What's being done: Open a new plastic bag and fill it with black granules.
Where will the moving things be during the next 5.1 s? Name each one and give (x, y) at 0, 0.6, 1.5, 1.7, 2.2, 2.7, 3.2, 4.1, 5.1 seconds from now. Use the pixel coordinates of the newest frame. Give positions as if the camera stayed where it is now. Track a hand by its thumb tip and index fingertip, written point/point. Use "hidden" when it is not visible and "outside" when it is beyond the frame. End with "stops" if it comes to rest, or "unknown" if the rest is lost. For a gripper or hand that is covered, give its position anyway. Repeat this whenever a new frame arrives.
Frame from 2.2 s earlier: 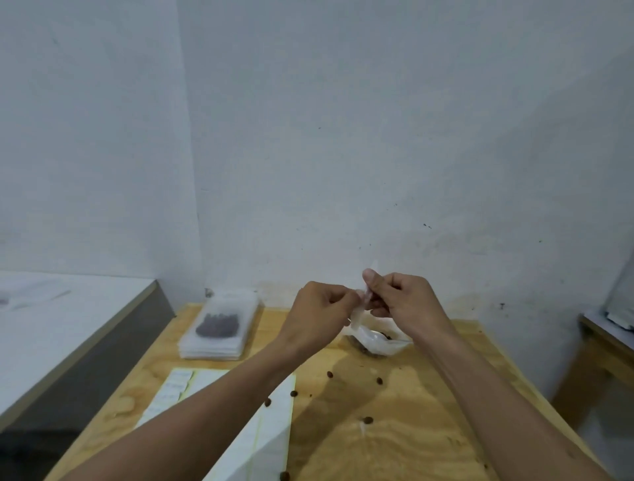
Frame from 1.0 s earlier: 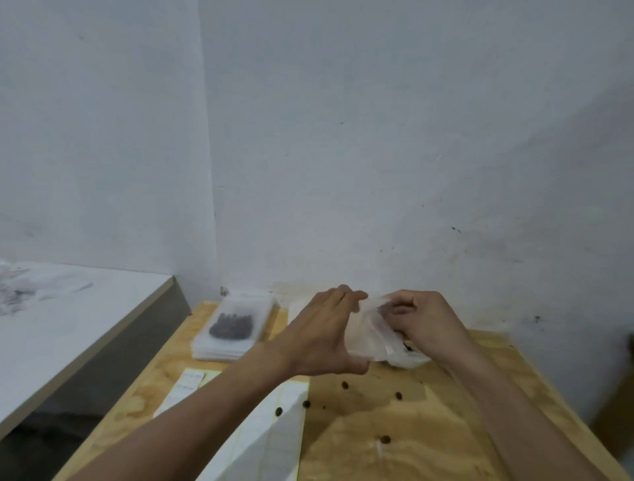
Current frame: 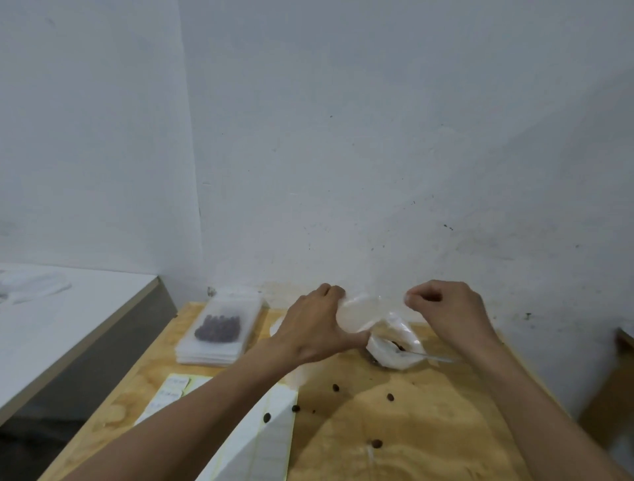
translucent zip pouch for beans: (342, 320) (346, 344) (351, 341) (343, 341) (330, 339) (346, 350) (387, 350) (354, 347) (332, 335)
metal spoon: (431, 357) (429, 328) (427, 358) (430, 347) (421, 310) (431, 325) (436, 353) (421, 367) (427, 303)
left hand: (373, 331)/(348, 300) (384, 306)/(366, 323) (406, 317)/(385, 313) (389, 329)/(372, 320) (367, 349)/(356, 298) (392, 329)/(376, 311) (441, 322)/(410, 312) (398, 328)/(380, 335) (364, 308)/(356, 303)
right hand: (407, 294)/(406, 296) (446, 326)/(444, 340) (452, 373)/(435, 373) (450, 359)/(444, 361) (445, 311)/(445, 324) (447, 321)/(448, 334) (444, 361)/(461, 373) (440, 374)/(426, 379) (447, 300)/(449, 317)

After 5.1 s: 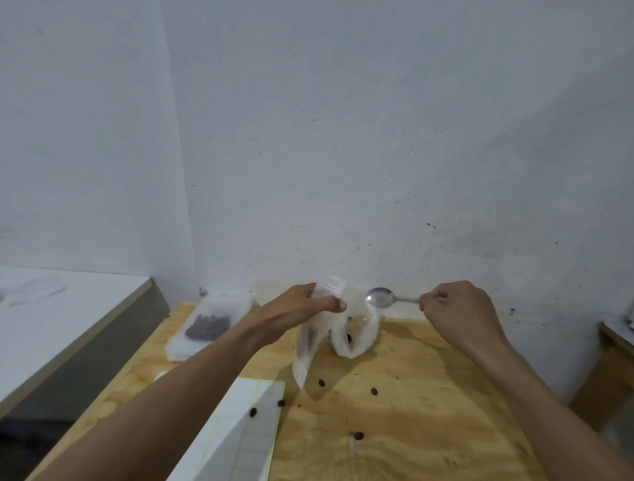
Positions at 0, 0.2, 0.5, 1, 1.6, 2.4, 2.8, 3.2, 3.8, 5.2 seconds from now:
translucent zip pouch for beans: (316, 332) (322, 352) (323, 336) (321, 331) (302, 340) (323, 357) (313, 333) (322, 331) (304, 329) (347, 319)
metal spoon: (406, 300) (389, 332) (382, 342) (378, 353) (406, 299) (389, 327) (379, 338) (369, 349) (366, 340) (461, 329)
left hand: (346, 305)/(340, 301) (368, 329)/(358, 323) (362, 311)/(344, 318) (356, 306)/(343, 313) (340, 329)/(336, 310) (365, 336)/(351, 333) (346, 304)/(333, 314) (360, 307)/(345, 315) (332, 300)/(330, 310) (374, 281)/(349, 291)
right hand: (426, 297)/(429, 312) (408, 330)/(416, 351) (397, 340)/(403, 349) (394, 359)/(386, 366) (429, 305)/(439, 309) (405, 325)/(415, 342) (396, 338)/(398, 353) (384, 350)/(378, 359) (384, 345)/(376, 358) (476, 331)/(471, 343)

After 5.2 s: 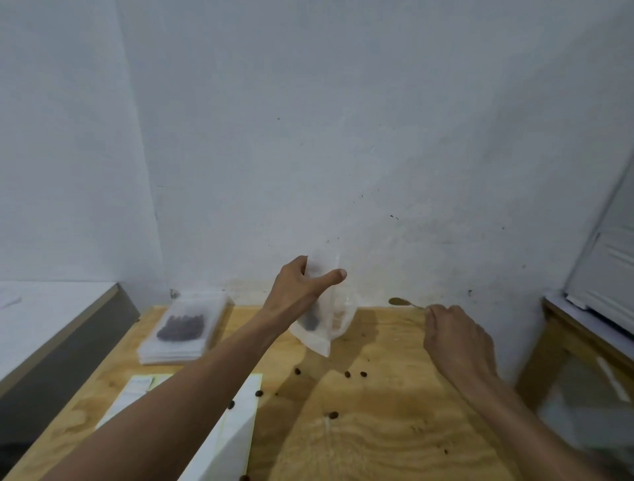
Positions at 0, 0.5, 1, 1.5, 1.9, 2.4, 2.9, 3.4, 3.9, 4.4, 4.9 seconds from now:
translucent zip pouch for beans: (319, 307) (327, 310) (324, 296) (274, 295) (241, 305) (231, 303) (211, 303) (115, 304) (79, 308) (97, 286) (195, 281)
metal spoon: (420, 307) (405, 353) (398, 347) stops
small white sticker label: hidden hidden hidden hidden hidden hidden hidden (123, 385) (134, 378) (140, 372) (197, 261)
left hand: (342, 271)/(320, 282) (352, 272)/(333, 275) (348, 253)/(320, 264) (288, 242)/(291, 249) (266, 244)/(272, 251) (246, 244)/(248, 252) (224, 236)/(228, 243) (95, 249)/(100, 253) (56, 262)/(61, 268) (68, 252)/(77, 257) (184, 240)/(192, 245)
right hand: (436, 310)/(432, 322) (403, 363)/(407, 358) (322, 315)/(330, 299) (311, 264)/(320, 247) (277, 251)/(278, 254) (263, 250)/(263, 260) (268, 256)/(272, 258) (219, 335)/(219, 344) (146, 371)/(164, 372) (152, 369)/(155, 373) (216, 261)/(218, 260)

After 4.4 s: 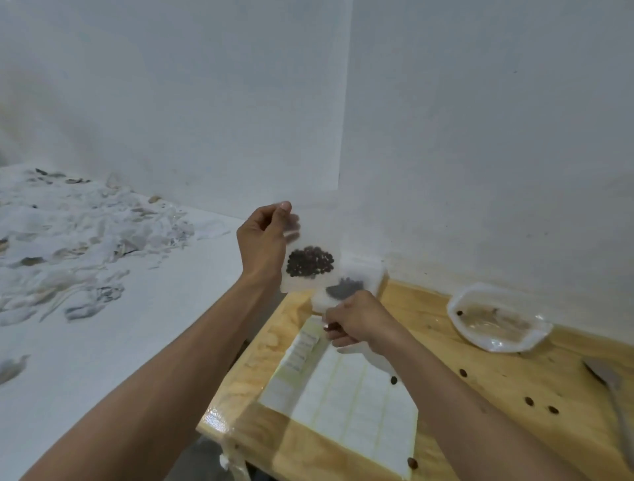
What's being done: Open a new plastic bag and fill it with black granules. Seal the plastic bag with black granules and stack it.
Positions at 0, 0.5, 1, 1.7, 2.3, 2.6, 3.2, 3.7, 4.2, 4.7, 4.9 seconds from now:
translucent zip pouch for beans: (312, 245) (400, 263) (451, 259) (492, 265) (555, 283) outside outside outside outside stops
translucent zip pouch of beans: (350, 283) (350, 283) (350, 283) (350, 283) (350, 283) (350, 283) (350, 283) (350, 283) (350, 283) (354, 282) (359, 265)
small white sticker label: (325, 323) (402, 240) (458, 229) (489, 234) (565, 250) outside outside outside outside stops
left hand: (286, 207)/(289, 212) (378, 211)/(384, 217) (434, 202)/(436, 212) (474, 245)/(461, 231) (527, 255)/(519, 242) outside/(578, 274) outside outside (410, 250)/(404, 245) (339, 279)/(328, 287) (342, 262)/(335, 266)
right hand: (328, 321)/(331, 326) (409, 240)/(411, 239) (452, 226)/(462, 230) (491, 233)/(494, 249) (578, 257)/(566, 248) outside outside outside (455, 275)/(445, 267) (374, 287)/(374, 292) (381, 274)/(382, 274)

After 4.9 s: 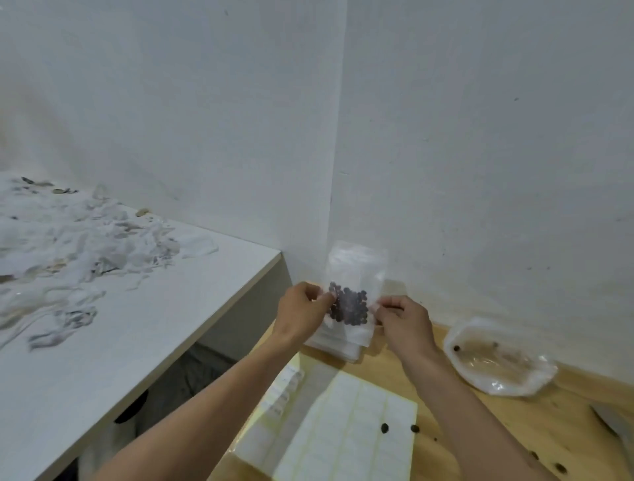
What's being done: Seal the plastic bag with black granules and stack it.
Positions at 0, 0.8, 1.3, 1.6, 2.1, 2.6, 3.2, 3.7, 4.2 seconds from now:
translucent zip pouch of beans: (350, 296) (269, 301) (278, 304) (337, 305) (394, 312) (423, 314) (463, 324) outside outside
small white sticker label: (296, 373) (299, 371) (307, 331) (343, 277) (396, 275) (420, 277) (459, 283) outside outside
left hand: (332, 291)/(325, 295) (248, 272)/(252, 269) (257, 271)/(263, 276) (321, 268)/(328, 272) (391, 269)/(388, 273) (411, 272)/(411, 277) (442, 274)/(443, 285) (605, 354)/(556, 304) outside
right hand: (374, 305)/(374, 305) (302, 370)/(317, 380) (318, 331)/(319, 331) (349, 276)/(349, 276) (400, 270)/(400, 274) (422, 275)/(420, 280) (459, 278)/(455, 287) outside outside

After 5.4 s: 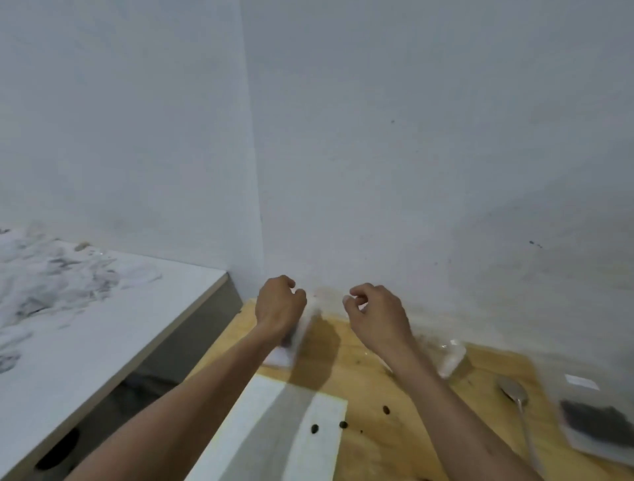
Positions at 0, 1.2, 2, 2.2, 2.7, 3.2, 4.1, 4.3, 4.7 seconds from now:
translucent zip pouch of beans: (290, 335) (208, 323) (252, 325) (268, 322) (286, 318) (296, 322) (376, 320) (440, 318) (599, 381)
small white sticker label: hidden (213, 401) (241, 302) (256, 296) (273, 291) (288, 294) (380, 284) (440, 284) (601, 347)
left hand: (298, 293)/(296, 293) (194, 288)/(198, 293) (237, 282)/(242, 291) (251, 278)/(260, 283) (279, 286)/(275, 277) (289, 289)/(286, 283) (361, 286)/(359, 297) (419, 293)/(417, 297) (578, 386)/(550, 351)
right hand: (346, 296)/(349, 294) (224, 393)/(246, 402) (258, 295)/(258, 295) (269, 289)/(268, 290) (283, 280)/(321, 260) (298, 286)/(319, 309) (389, 277)/(396, 301) (450, 310)/(466, 300) (620, 374)/outside

